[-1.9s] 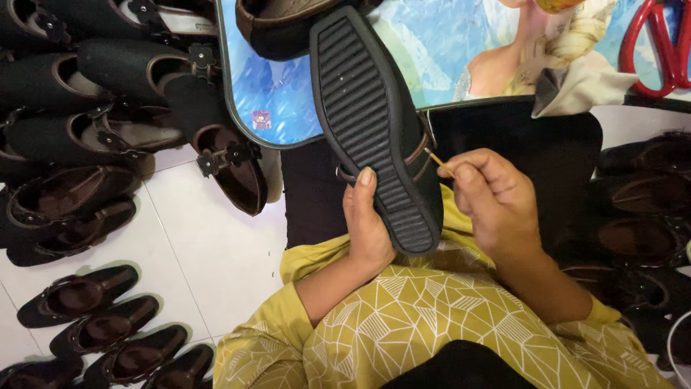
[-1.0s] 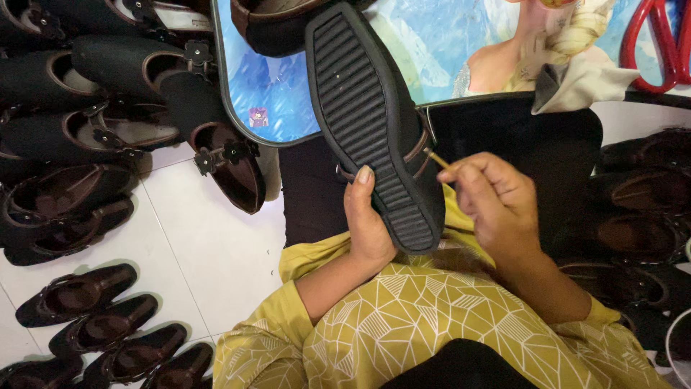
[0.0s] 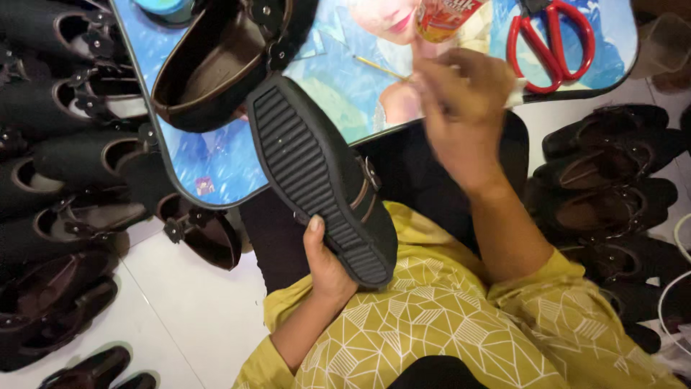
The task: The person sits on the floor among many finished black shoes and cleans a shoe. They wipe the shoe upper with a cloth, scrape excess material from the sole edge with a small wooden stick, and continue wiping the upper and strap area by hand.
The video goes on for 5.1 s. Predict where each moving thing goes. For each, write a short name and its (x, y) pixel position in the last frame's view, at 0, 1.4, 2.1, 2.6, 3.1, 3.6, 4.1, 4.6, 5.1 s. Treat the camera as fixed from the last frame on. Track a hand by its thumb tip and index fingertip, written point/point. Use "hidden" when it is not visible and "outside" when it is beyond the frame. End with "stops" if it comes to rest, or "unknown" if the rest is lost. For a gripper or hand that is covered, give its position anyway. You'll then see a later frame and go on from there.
black shoe with flower strap: (322, 178) (401, 171) (404, 178) (394, 179) (395, 169) (381, 181) (369, 153) (309, 183) (232, 191)
small wooden stick: (387, 71) (386, 89) stops
stained white cloth: (514, 93) hidden (462, 163) (429, 170) (461, 161) (451, 165) (386, 147) (319, 129) (326, 194)
left hand: (316, 218)/(346, 192) (382, 224)/(387, 207) (395, 235)/(389, 224) (384, 239)/(377, 228) (374, 238)/(352, 238) (355, 236)/(349, 233) (256, 234)/(277, 200) (224, 254)/(285, 217) (157, 291)/(165, 251)
right hand: (425, 88)/(425, 72) (427, 118)/(435, 120) (420, 153)/(426, 154) (419, 168)/(416, 163) (470, 141)/(471, 138) (446, 144)/(445, 144) (385, 97)/(377, 88) (252, 178)/(253, 171) (254, 274)/(246, 274)

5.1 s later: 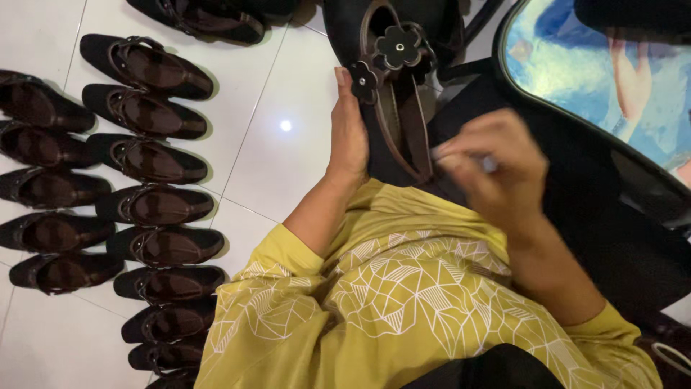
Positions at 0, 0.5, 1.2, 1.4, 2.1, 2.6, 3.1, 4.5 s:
black shoe with flower strap: (387, 81) (261, 90) (169, 149) (186, 147) stops
black shoe with flower strap: (637, 13) (637, 13) (637, 13) (637, 13) outside (673, 16) outside outside
stained white cloth: (488, 163) (436, 172) (436, 177) (442, 182) outside outside outside outside
left hand: (340, 82)/(351, 63) (256, 99)/(230, 95) (183, 126)/(184, 146) (304, 113)/(263, 130) (622, 38)/outside (588, 76)/outside (645, 74)/outside outside
right hand: (446, 155)/(450, 149) (415, 171)/(413, 164) (417, 178)/(417, 170) (428, 180)/(428, 174) outside outside outside outside

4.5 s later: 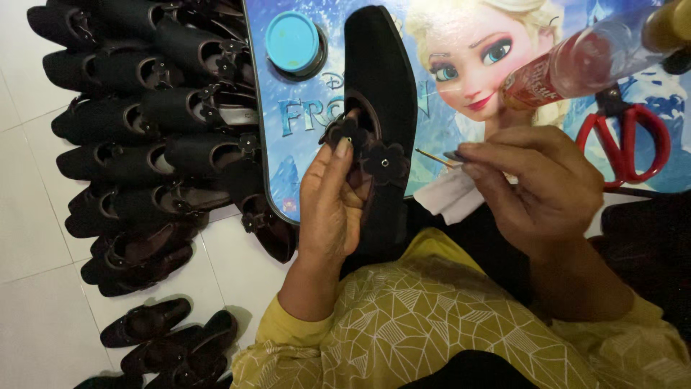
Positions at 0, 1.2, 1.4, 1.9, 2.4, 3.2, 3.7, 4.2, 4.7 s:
black shoe with flower strap: (378, 135) (410, 165) (404, 165) (417, 175) (408, 171) (381, 163) (384, 159) stops
small wooden stick: (445, 163) (445, 163) (445, 163) (445, 163) (445, 163) (441, 159) (418, 157) (420, 160) (427, 160)
stained white cloth: (451, 192) (427, 167) (433, 193) (455, 163) (472, 150) (501, 120) stops
left hand: (342, 147)/(353, 117) (396, 172)/(401, 152) (388, 171)/(396, 156) (399, 179)/(409, 162) (379, 168)/(402, 156) (355, 158)/(370, 151) (362, 157)/(375, 145) stops
right hand: (474, 156)/(483, 139) (436, 171)/(437, 164) (435, 181)/(437, 174) (458, 131)/(465, 126) (490, 118)/(494, 108) (440, 162)/(442, 154) (420, 165)/(418, 155) (421, 166)/(419, 158) (428, 162)/(426, 152)

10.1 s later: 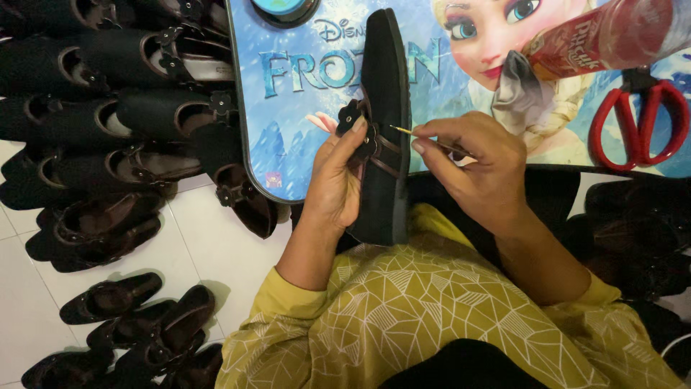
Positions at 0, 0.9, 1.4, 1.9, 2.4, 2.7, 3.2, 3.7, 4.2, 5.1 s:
black shoe with flower strap: (381, 128) (382, 127) (383, 127) (383, 126) (378, 128) (372, 137) stops
small wooden stick: (428, 139) (428, 141) (428, 141) (428, 137) (442, 136) (430, 151) (421, 148) stops
left hand: (358, 128)/(370, 116) (358, 127)/(370, 112) (357, 129)/(369, 116) (357, 128)/(369, 115) (349, 132)/(359, 117) (351, 146)/(347, 116) (354, 144)/(327, 111) stops
right hand: (421, 143)/(424, 132) (424, 140)/(424, 131) (422, 145)/(425, 134) (424, 142)/(427, 130) (441, 132)/(434, 126) (427, 150)/(425, 137) (412, 152)/(409, 136) (419, 144)/(412, 132) (412, 147)/(412, 131) (417, 145)/(414, 135)

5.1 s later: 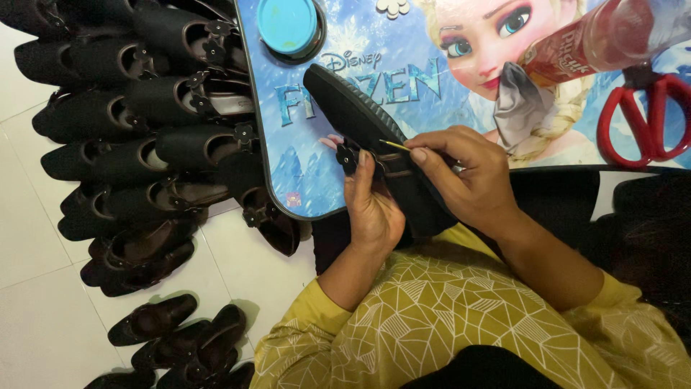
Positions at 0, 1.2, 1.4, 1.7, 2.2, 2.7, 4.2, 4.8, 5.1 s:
black shoe with flower strap: (379, 151) (382, 152) (381, 153) (381, 152) (382, 151) (380, 151) (384, 151) (384, 143) (381, 136)
small wooden stick: (421, 155) (423, 154) (424, 155) (422, 154) (423, 154) (426, 144) (433, 138) stops
stained white cloth: (523, 104) (523, 104) (523, 104) (523, 104) (523, 104) (523, 104) (502, 106) (489, 99) (468, 152)
left hand: (363, 157)/(335, 130) (366, 159)/(336, 132) (365, 159)/(335, 132) (365, 158)/(336, 131) (365, 158)/(336, 130) (364, 160)/(335, 133) (372, 153)/(348, 130) (356, 151)/(375, 127) (362, 156)/(383, 132)
right hand: (417, 152)/(414, 143) (420, 158)/(417, 148) (421, 155)/(418, 144) (419, 157)/(419, 146) (419, 158)/(419, 147) (424, 145)/(424, 138) (481, 129)/(495, 107) (482, 109)/(492, 97) (461, 147)/(467, 137)

